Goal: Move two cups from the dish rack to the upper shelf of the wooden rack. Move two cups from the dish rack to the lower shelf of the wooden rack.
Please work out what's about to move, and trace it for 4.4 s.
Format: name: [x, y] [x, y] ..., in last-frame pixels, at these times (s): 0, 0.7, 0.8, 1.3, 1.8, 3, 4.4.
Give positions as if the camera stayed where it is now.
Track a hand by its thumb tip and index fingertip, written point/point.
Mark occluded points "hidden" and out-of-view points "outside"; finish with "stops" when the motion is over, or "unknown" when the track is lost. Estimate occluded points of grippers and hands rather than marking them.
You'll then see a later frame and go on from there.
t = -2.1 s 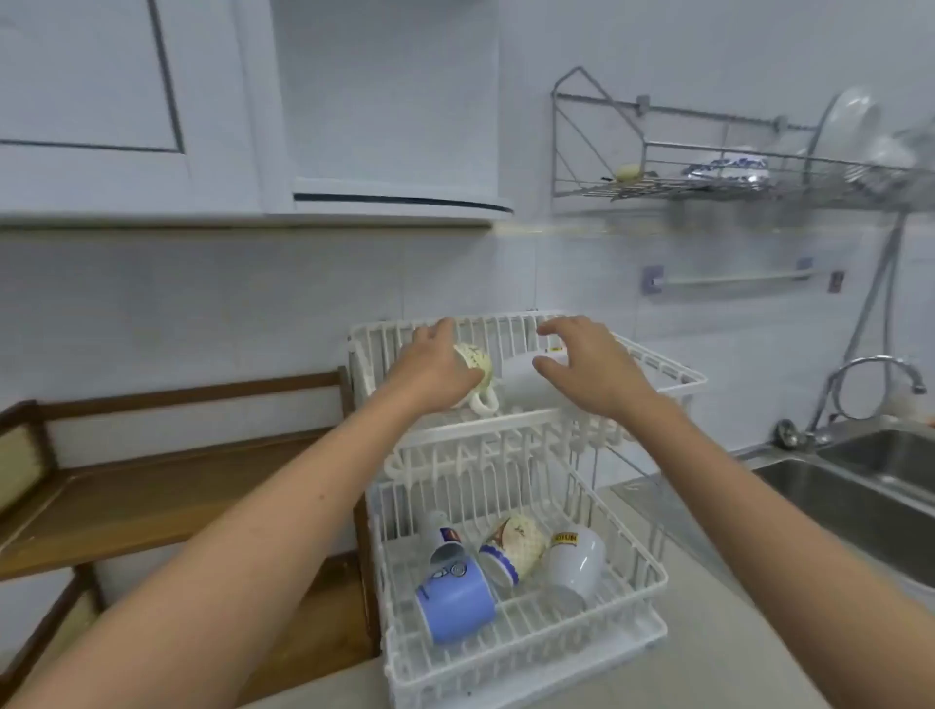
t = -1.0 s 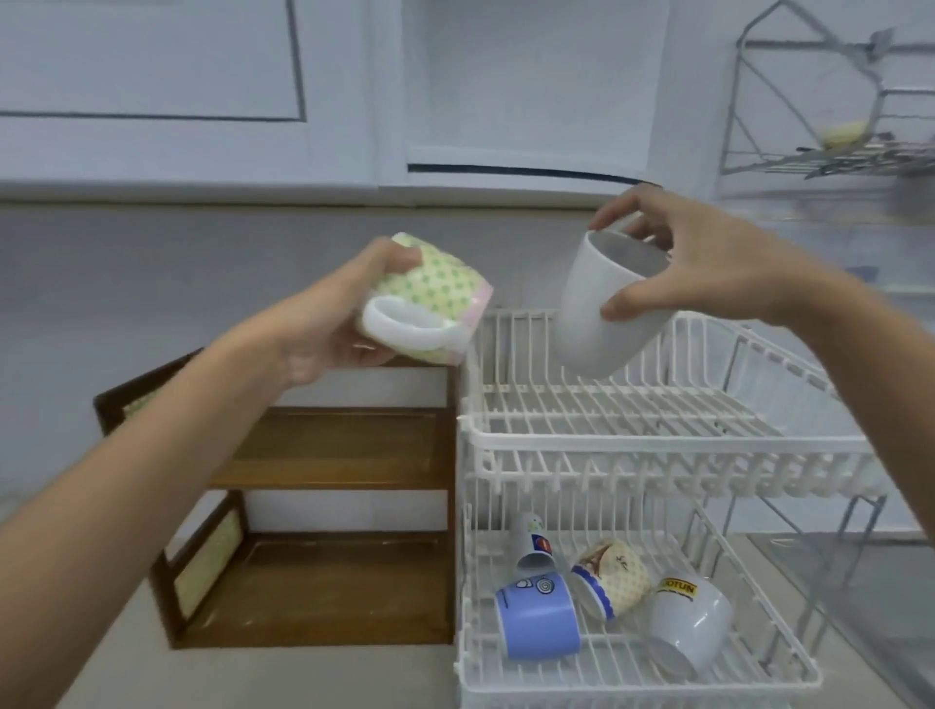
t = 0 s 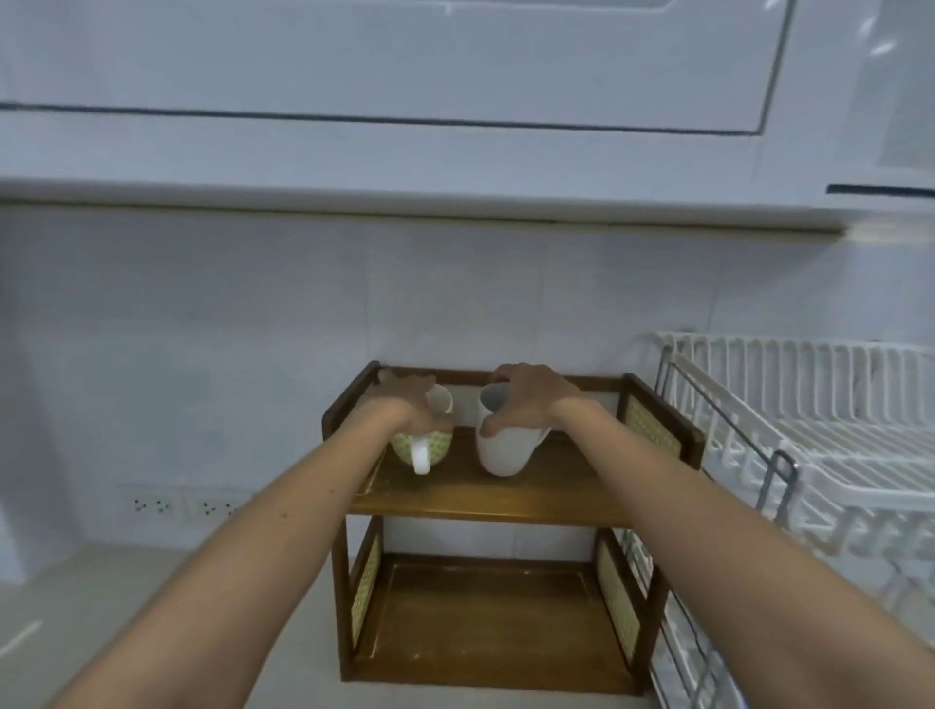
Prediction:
blue cartoon mug: [759, 679] [759, 679] [759, 679] [759, 679] [767, 668] outside [416, 590]
short white Jotun mug: outside outside outside outside outside outside [480, 592]
left hand: [456, 423]/[428, 374] [457, 423]/[427, 386] [464, 424]/[426, 379] [704, 666]/[708, 582] outside/[834, 650] outside [443, 592]/[404, 549]
right hand: [478, 433]/[489, 379] [473, 430]/[487, 379] [477, 433]/[494, 377] [796, 695]/[792, 610] outside outside [460, 607]/[486, 542]

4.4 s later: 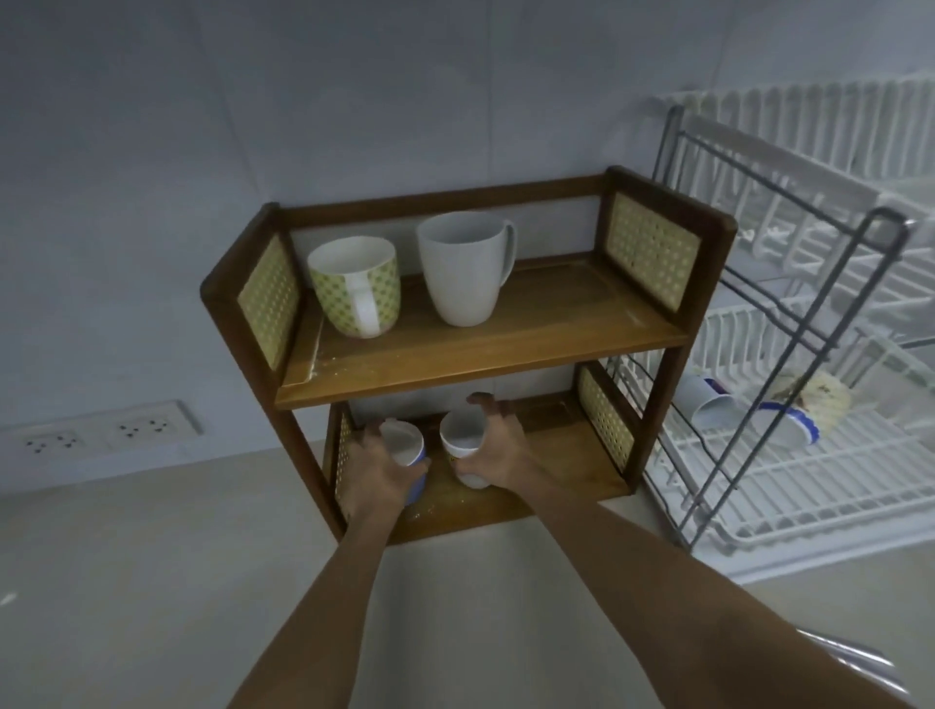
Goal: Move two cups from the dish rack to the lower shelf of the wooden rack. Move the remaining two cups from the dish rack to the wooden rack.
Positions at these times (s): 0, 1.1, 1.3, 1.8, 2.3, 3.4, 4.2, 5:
cream Paris Eiffel Tower mug: [804, 406] [804, 406] [804, 406] [800, 396] [847, 404] [773, 389] [578, 259] [584, 257]
small white mug with red and blue logo: [706, 401] [706, 401] [706, 401] [706, 379] [732, 384] [559, 460] [537, 437] [565, 428]
left hand: [432, 455]/[378, 424] [849, 573]/[883, 550] [875, 491]/[873, 448] [742, 387]/[669, 380] [755, 390]/[704, 376] [602, 456]/[525, 415] [564, 425]/[510, 396] [592, 428]/[545, 404]
right hand: [452, 465]/[467, 397] [855, 462]/[862, 443] [848, 418]/[867, 412] [782, 381]/[810, 411] [828, 388]/[850, 405] [680, 414]/[784, 305] [541, 273]/[610, 230] [579, 600]/[597, 538]

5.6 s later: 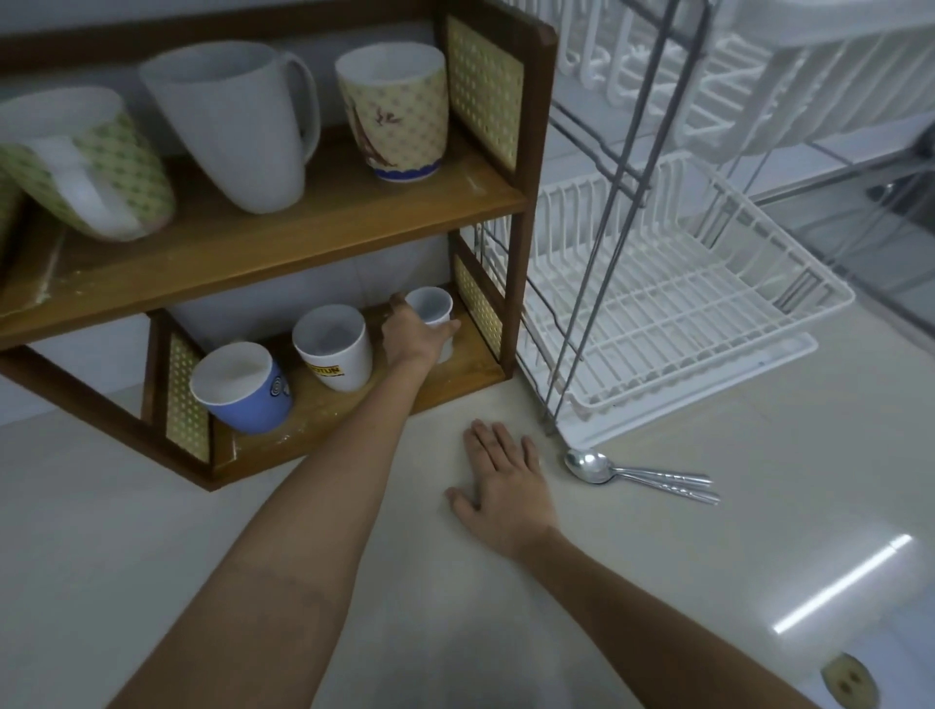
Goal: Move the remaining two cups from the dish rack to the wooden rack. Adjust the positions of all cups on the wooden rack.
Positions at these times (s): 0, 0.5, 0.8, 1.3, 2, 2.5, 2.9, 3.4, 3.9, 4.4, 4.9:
green patterned anchor mug: [85, 165] [85, 165] [85, 165] [100, 191] [80, 195] [61, 196] [101, 180] [112, 171] [76, 171] [52, 159] [52, 159]
tall white Jotun mug: [234, 126] [234, 126] [234, 126] [256, 144] [254, 140] [285, 136] [282, 129] [287, 133] [271, 123] [276, 135] [252, 138]
small white mug with red and blue logo: [431, 320] [414, 329] stops
left hand: [455, 323]/[409, 298] [347, 333]/[351, 320] outside [133, 110]/[89, 105] [136, 133]/[40, 113] [108, 161]/[87, 104] [122, 161]/[122, 83] [140, 162]/[98, 72] [176, 142]/[123, 45] [302, 109]/[251, 21] [277, 116]/[236, 26]
right hand: [452, 484]/[469, 423] [415, 380]/[414, 353] [188, 17]/outside [193, 126]/[181, 53] [193, 96]/[141, 54] [276, 126]/[199, 56] [204, 100]/[240, 51] [241, 107]/[204, 44] [242, 100]/[182, 31] [373, 104]/[386, 40] [450, 115]/[368, 53]

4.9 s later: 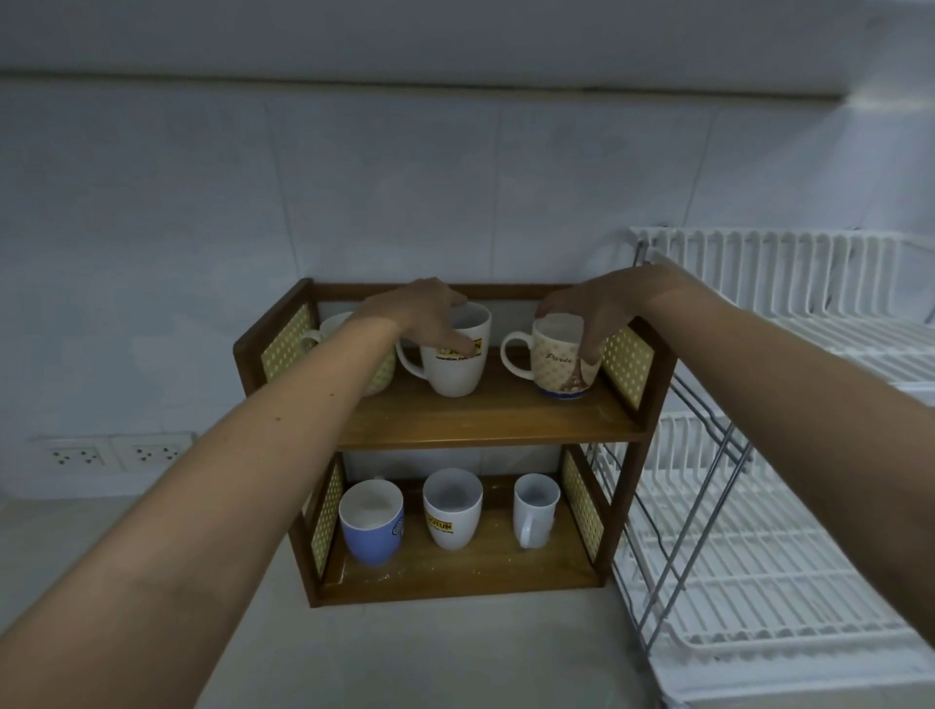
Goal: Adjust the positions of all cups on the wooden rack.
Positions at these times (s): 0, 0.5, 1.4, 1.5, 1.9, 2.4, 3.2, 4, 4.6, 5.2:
left hand: [479, 347]/[467, 293] [476, 347]/[456, 289] [412, 513]/[429, 498] [388, 518]/[404, 475] [390, 531]/[396, 484] [382, 534]/[394, 483] [405, 529]/[407, 473] [480, 519]/[477, 462] [468, 520]/[474, 463] [463, 554]/[463, 495]
right hand: [591, 363]/[540, 315] [596, 359]/[537, 312] [468, 515]/[465, 513] [464, 523]/[464, 497] [424, 518]/[455, 460] [476, 526]/[439, 471] [462, 524]/[444, 460] [538, 527]/[518, 478] [527, 516]/[550, 490] [525, 533]/[549, 482]

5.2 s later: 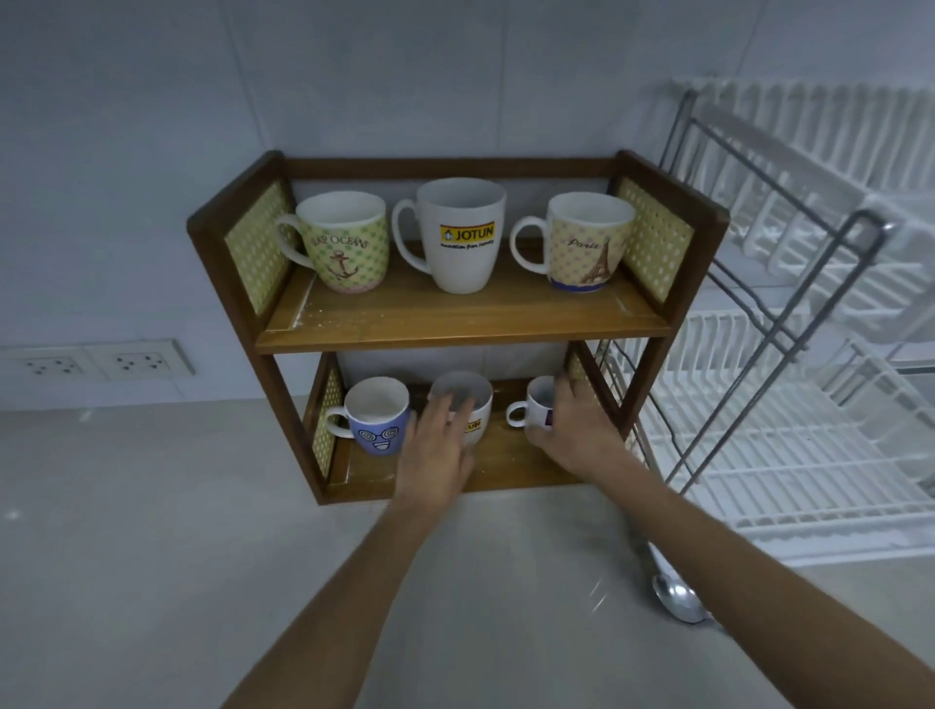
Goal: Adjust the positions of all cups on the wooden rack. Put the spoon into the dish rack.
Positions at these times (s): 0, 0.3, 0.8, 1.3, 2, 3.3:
metal spoon: [739, 634] [739, 634] [739, 634] [683, 639] [670, 685] [682, 452]
metal spoon: [695, 610] [695, 610] [695, 610] [775, 648] [807, 650] [750, 443]
left hand: [468, 450]/[467, 394] [558, 602]/[568, 561] outside/[800, 670] [734, 688]/[714, 681] [708, 689]/outside [699, 461]/[708, 456]
right hand: [531, 429]/[557, 380] [620, 553]/[613, 528] [802, 636]/[786, 621] [791, 659]/[785, 649] [799, 653]/[785, 637] [732, 457]/[737, 455]

